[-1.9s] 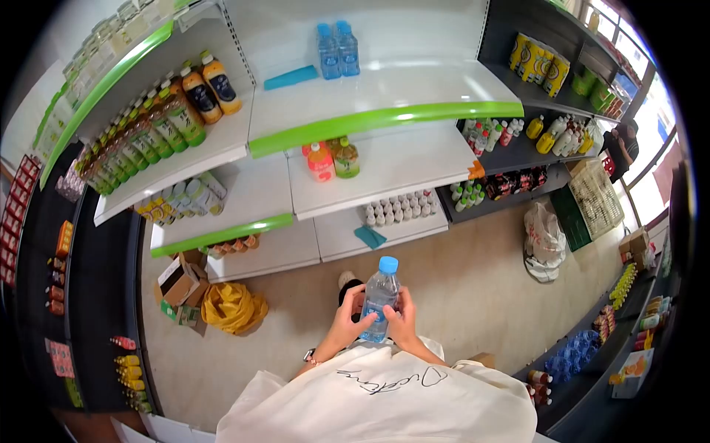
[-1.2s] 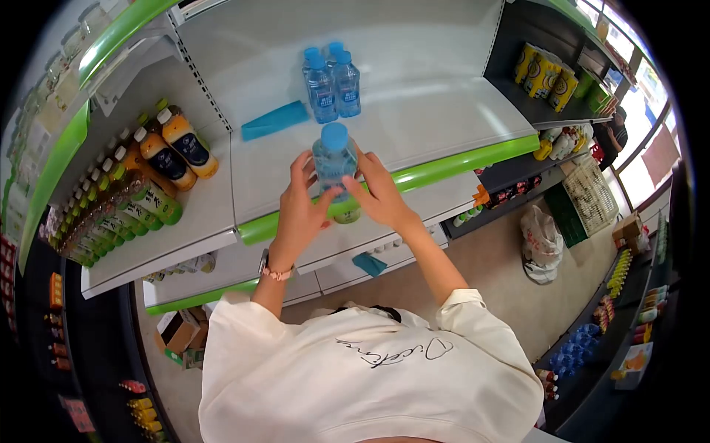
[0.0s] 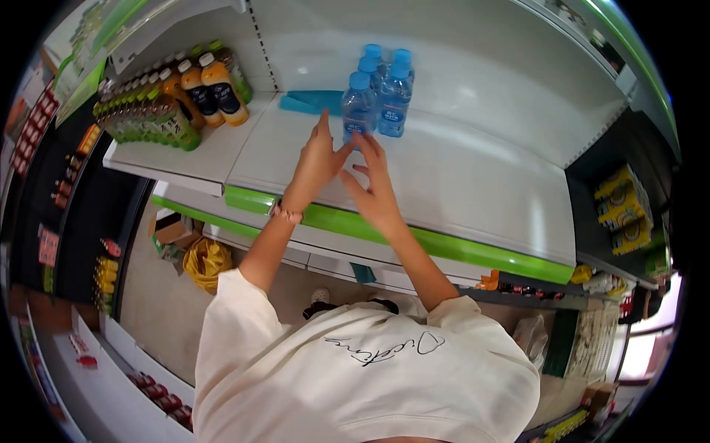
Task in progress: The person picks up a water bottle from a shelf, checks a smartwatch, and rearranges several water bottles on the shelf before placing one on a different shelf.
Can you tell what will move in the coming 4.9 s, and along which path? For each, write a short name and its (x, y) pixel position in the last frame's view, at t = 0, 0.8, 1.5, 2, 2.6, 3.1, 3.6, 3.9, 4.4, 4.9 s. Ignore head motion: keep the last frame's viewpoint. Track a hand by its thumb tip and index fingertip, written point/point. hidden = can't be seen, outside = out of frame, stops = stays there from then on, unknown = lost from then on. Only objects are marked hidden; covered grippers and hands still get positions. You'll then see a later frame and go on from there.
left hand: (350, 141)/(326, 111) (319, 288)/(293, 275) (194, 352)/(178, 343) (189, 400)/(180, 400) (151, 422)/(150, 424) (161, 429)/(169, 433) outside outside outside outside
right hand: (342, 172)/(362, 129) (256, 436)/(252, 421) outside outside outside outside outside outside outside outside

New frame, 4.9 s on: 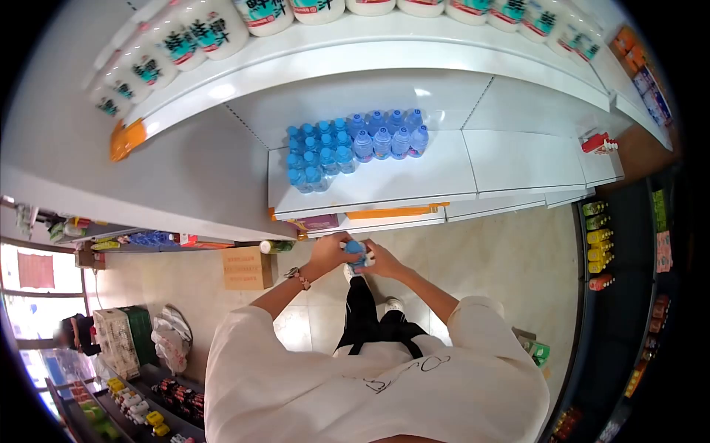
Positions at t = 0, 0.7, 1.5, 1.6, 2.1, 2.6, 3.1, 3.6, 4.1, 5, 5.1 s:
clear water bottle with blue cap: (355, 254) (440, 354) (421, 410) (404, 412) outside outside outside outside outside stops
left hand: (360, 255)/(350, 242) (461, 412)/(459, 383) outside/(456, 438) outside/(439, 437) outside outside outside outside outside outside outside
right hand: (358, 268)/(358, 241) (439, 408)/(449, 385) (416, 440)/(428, 431) outside/(413, 434) outside outside outside outside outside outside outside

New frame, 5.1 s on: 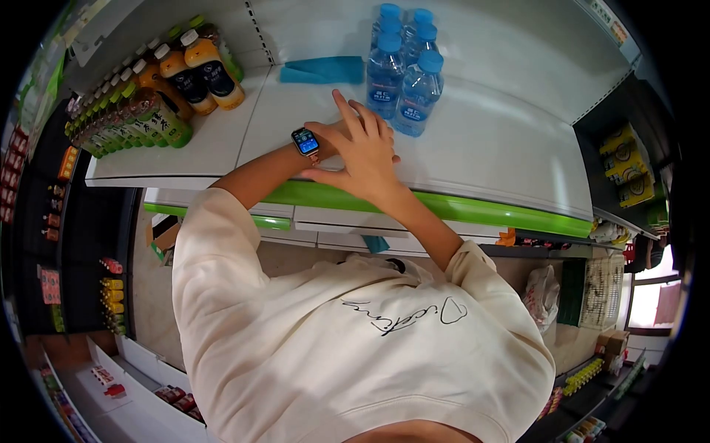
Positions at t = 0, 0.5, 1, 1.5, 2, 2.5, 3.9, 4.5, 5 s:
left hand: (371, 154)/(359, 148) (373, 151)/(362, 146) (369, 152)/(359, 147) (370, 152)/(360, 147) (374, 149)/(364, 143) (373, 146)/(365, 140) (366, 153)/(359, 147) (368, 202)/(363, 201) (359, 363)/(364, 363)
right hand: (307, 170)/(310, 127) (314, 177)/(314, 141) (307, 167)/(307, 131) (309, 175)/(312, 145) (313, 176)/(315, 146) (306, 171)/(308, 130) (304, 187)/(303, 148) (456, 348)/(443, 334) unknown

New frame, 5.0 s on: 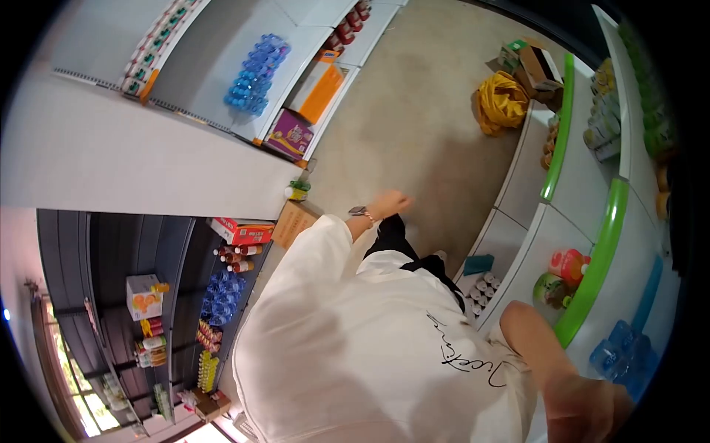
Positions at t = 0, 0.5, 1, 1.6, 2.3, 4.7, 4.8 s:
left hand: (411, 200)/(403, 204) (326, 214)/(325, 224) (299, 187)/(303, 186) (319, 101)/(321, 106) (339, 68)/(338, 71) (351, 124)/(353, 129) (333, 121)/(333, 126)

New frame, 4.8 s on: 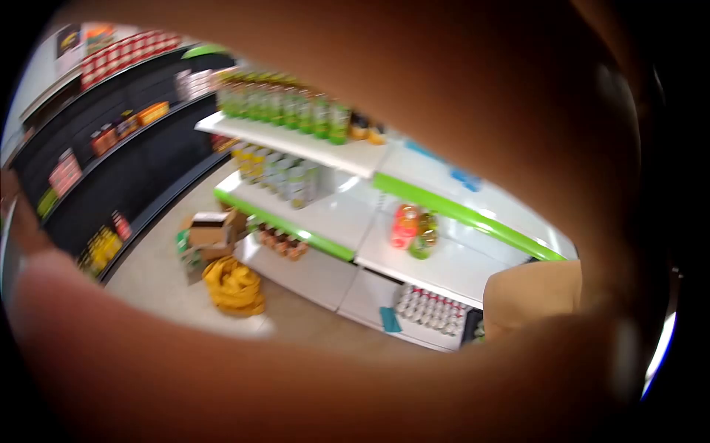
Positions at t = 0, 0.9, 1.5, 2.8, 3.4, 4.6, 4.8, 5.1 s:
clear water bottle with blue cap: hidden hidden hidden outside (328, 393) (447, 152) (447, 135) (454, 141)
left hand: (296, 434)/(300, 435) outside unknown
right hand: (243, 408)/(167, 350) outside outside (201, 440)/outside (309, 389)/(339, 396) (441, 183)/(457, 167) (446, 160)/(458, 145) (469, 151)/(478, 142)

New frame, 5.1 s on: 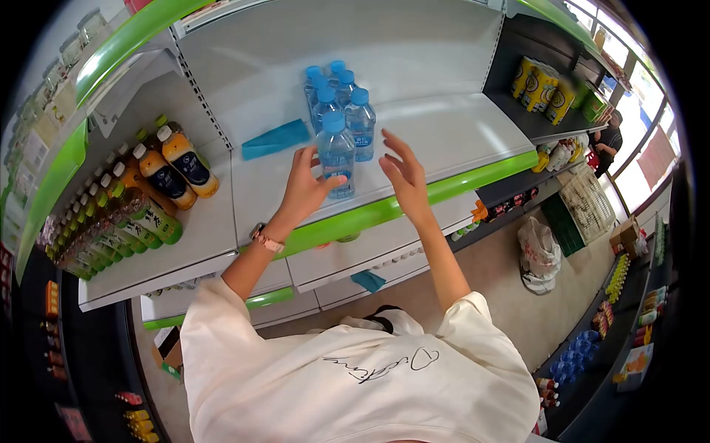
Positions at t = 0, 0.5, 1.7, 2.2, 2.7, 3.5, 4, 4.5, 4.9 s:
clear water bottle with blue cap: (336, 157) (345, 136) (362, 131) (364, 140) (364, 140) hidden hidden hidden hidden
left hand: (343, 177)/(323, 142) (355, 152)/(329, 126) (367, 153)/(328, 132) (363, 314)/(331, 325) (318, 386)/(292, 398) outside outside outside outside
right hand: (377, 165)/(382, 130) (377, 131)/(381, 104) (385, 130)/(398, 96) (411, 153)/(432, 126) (280, 381)/(265, 381) outside outside outside outside

